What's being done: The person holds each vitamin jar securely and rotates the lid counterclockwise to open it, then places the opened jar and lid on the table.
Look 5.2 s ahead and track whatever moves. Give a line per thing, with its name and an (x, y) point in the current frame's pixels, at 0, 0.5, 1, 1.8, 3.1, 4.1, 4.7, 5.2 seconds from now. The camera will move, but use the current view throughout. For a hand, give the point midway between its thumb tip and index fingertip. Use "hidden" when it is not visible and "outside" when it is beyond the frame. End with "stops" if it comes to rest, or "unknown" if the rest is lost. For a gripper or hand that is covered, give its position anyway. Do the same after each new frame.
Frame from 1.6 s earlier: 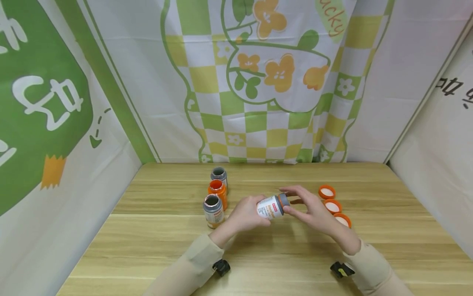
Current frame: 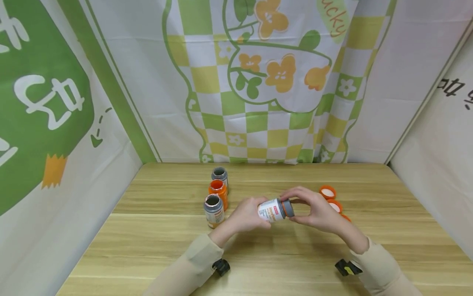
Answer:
gray vitamin jar with foil seal: (271, 210) (271, 212) (271, 212) (269, 210) (263, 210) (257, 214) (250, 218) (243, 223)
gray and orange jar lid: (287, 208) (289, 209) (293, 208) (297, 208) (299, 212) (305, 220) (311, 230) (317, 233)
left hand: (265, 215) (265, 218) (265, 218) (264, 215) (261, 216) (256, 217) (248, 221) (241, 226)
right hand: (278, 208) (280, 209) (283, 208) (287, 206) (288, 209) (292, 219) (299, 228) (304, 231)

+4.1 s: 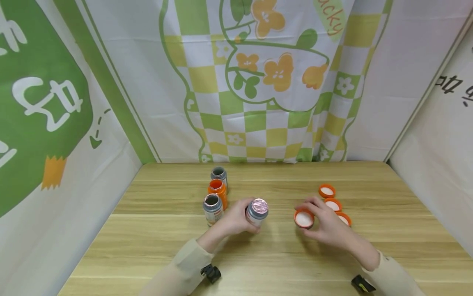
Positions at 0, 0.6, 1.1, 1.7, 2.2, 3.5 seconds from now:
gray vitamin jar with foil seal: (256, 213) (249, 218) (242, 222) (235, 226) (223, 229) (208, 231)
gray and orange jar lid: (304, 219) (310, 228) (316, 232) (325, 234) (332, 235) (349, 237)
left hand: (255, 216) (247, 220) (241, 225) (232, 227) (222, 229) (208, 233)
right hand: (291, 218) (298, 227) (303, 229) (313, 232) (319, 234) (335, 236)

